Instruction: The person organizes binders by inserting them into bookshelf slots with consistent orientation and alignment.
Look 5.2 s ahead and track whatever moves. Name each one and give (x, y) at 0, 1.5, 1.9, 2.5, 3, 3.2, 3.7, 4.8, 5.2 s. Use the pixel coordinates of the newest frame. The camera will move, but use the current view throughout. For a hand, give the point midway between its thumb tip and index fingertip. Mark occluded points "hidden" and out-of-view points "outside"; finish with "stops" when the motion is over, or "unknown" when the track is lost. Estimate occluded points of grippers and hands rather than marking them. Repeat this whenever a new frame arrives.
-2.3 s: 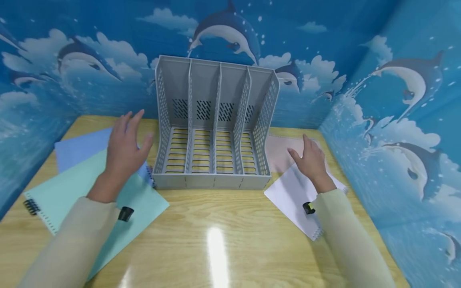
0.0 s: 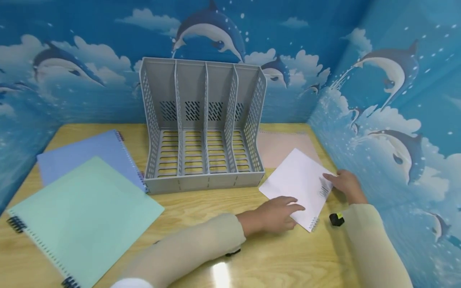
pale lavender spiral notebook: (298, 186) (290, 187) (288, 181) (292, 172) (314, 158) (320, 150) (321, 131) (289, 117) (284, 113)
left hand: (299, 215) (299, 236) (301, 218) (303, 214) (316, 207) (317, 200) (304, 187) (257, 166) (163, 127)
right hand: (332, 174) (329, 179) (323, 167) (327, 149) (349, 132) (349, 126) (352, 114) (304, 110) (298, 105)

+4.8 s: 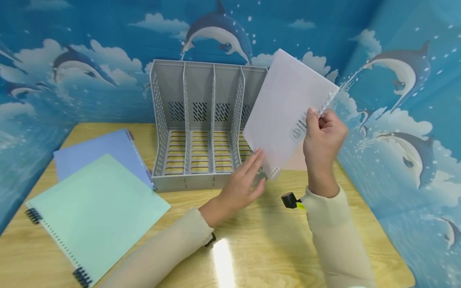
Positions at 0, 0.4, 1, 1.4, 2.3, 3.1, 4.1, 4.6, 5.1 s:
pale lavender spiral notebook: (287, 112) (282, 109) (269, 110) (267, 112) (264, 115) (265, 116) (265, 114) (264, 114) (262, 119)
left hand: (261, 165) (170, 125) (152, 144) (160, 147) (160, 147) unknown
right hand: (308, 109) (303, 105) (285, 108) (279, 112) (274, 118) (274, 120) (266, 121) (267, 122) (298, 125)

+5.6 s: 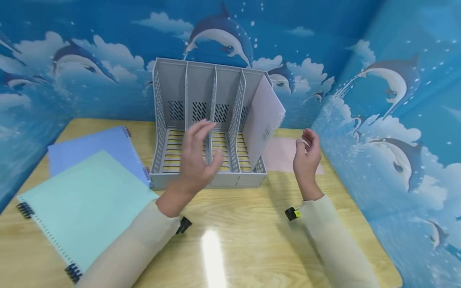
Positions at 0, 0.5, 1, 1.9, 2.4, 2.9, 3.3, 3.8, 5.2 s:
peach pink spiral notebook: (286, 155) (286, 155) (286, 155) (288, 155) (287, 157) (289, 163) (287, 165) (287, 174) (302, 189)
left hand: (217, 136) (273, 158) (303, 169) (292, 179) (285, 181) (280, 184) (279, 194) (280, 201) (291, 166)
right hand: (302, 133) (306, 141) (304, 149) (292, 163) (290, 168) (292, 178) (289, 178) (288, 163) (304, 166)

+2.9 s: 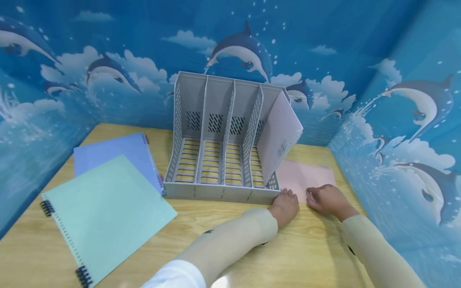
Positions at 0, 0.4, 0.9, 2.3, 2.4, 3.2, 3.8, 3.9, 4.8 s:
peach pink spiral notebook: (305, 180) (303, 182) (303, 191) (319, 209) (319, 208) (334, 215) (340, 210) (340, 208) (349, 158)
left hand: (294, 200) (293, 211) (294, 218) (306, 183) (306, 180) (318, 183) (312, 193) (314, 193) (303, 174)
right hand: (307, 194) (304, 194) (303, 179) (320, 184) (322, 181) (341, 185) (343, 184) (342, 183) (388, 144)

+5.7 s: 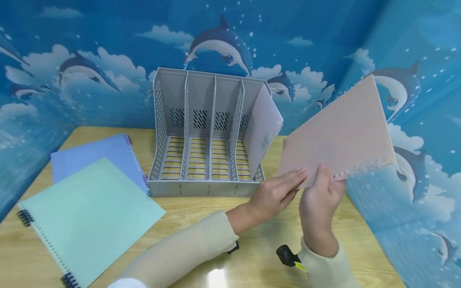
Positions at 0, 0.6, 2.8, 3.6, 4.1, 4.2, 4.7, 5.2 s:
peach pink spiral notebook: (339, 138) (342, 132) (283, 103) (248, 111) (243, 114) (241, 116) (239, 117) (239, 119)
right hand: (328, 153) (332, 159) (276, 152) (245, 138) (241, 134) (241, 131) (240, 130) (239, 135)

